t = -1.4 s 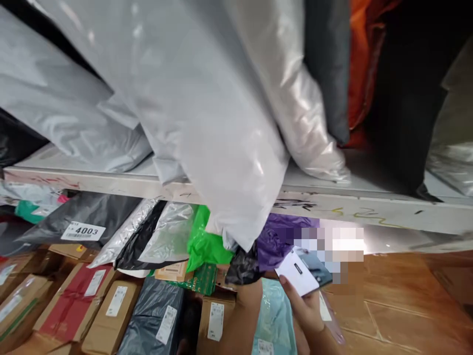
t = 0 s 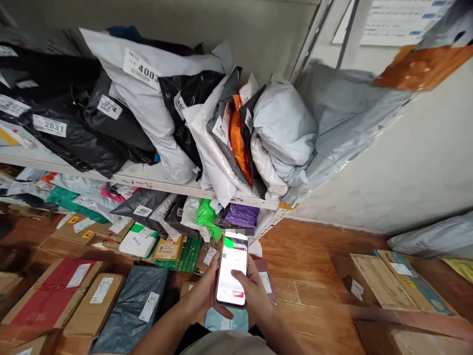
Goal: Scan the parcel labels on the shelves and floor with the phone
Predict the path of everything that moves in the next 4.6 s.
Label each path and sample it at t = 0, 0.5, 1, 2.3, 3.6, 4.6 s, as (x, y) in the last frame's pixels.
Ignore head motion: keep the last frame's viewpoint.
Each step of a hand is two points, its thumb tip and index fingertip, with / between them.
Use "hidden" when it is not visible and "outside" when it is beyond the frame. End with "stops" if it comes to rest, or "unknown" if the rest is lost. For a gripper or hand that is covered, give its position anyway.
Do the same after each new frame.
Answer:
smartphone: (233, 268) (248, 264) (254, 258) (288, 272) (230, 354) (247, 300)
light blue plastic mailer: (225, 318) (225, 318) (225, 318) (225, 318) (225, 318) (227, 301)
left hand: (220, 257)/(226, 249) (240, 254)/(242, 244) (249, 267)/(242, 236) (215, 263)/(215, 258) (186, 336)/(192, 325) (213, 296)/(214, 293)
right hand: (231, 270)/(235, 251) (250, 258)/(253, 242) (266, 272)/(261, 243) (298, 263)/(282, 257) outside/(231, 351) (241, 303)/(243, 302)

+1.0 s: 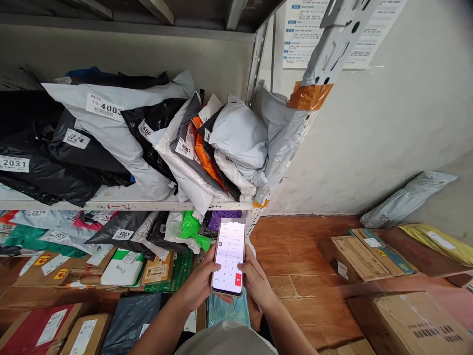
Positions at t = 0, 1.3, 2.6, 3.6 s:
smartphone: (229, 256) (263, 264) outside (247, 308)
left hand: (223, 265)/(220, 239) (200, 271)/(202, 267) outside/(191, 346) (213, 312)/(213, 308)
right hand: (239, 266)/(233, 242) (271, 254)/(259, 252) outside (242, 313)/(244, 310)

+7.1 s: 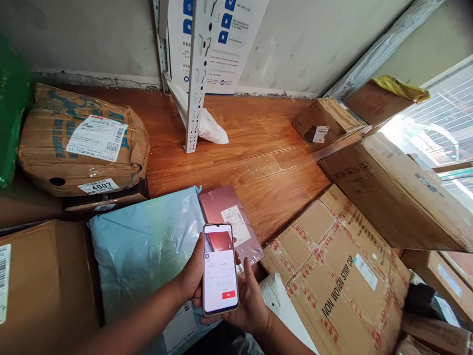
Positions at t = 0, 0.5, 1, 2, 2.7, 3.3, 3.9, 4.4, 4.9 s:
smartphone: (220, 268) (216, 271) (245, 281) (251, 269) (241, 266) (226, 283) (215, 305) outside outside
left hand: (202, 231)/(235, 253) (197, 236)/(232, 248) (252, 327)/(246, 271) (257, 313)/(246, 266) (239, 314)/(239, 260) (223, 333)/(224, 272) unknown
right hand: (244, 255)/(199, 278) (236, 254)/(199, 275) (257, 262)/(229, 291) (264, 251)/(232, 272) (249, 297)/(239, 255) (239, 295)/(225, 269) (237, 325)/(218, 279) outside outside

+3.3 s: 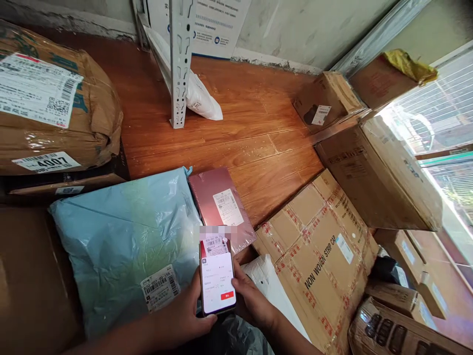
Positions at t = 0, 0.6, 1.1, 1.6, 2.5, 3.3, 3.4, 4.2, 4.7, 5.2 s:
smartphone: (217, 271) (202, 301) outside outside outside outside outside outside outside outside
right hand: (230, 287)/(216, 258) (227, 325)/(207, 271) outside outside outside outside/(153, 345) outside/(156, 340) outside/(152, 354) outside outside

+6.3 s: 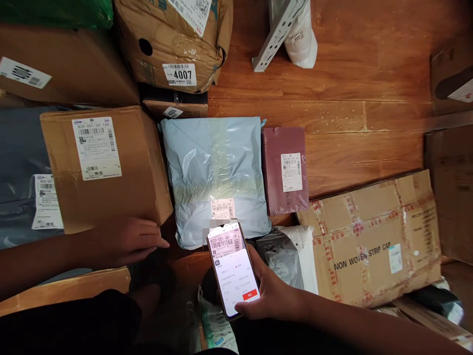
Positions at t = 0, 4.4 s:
right hand: (238, 315)/(228, 249) outside/(312, 352)

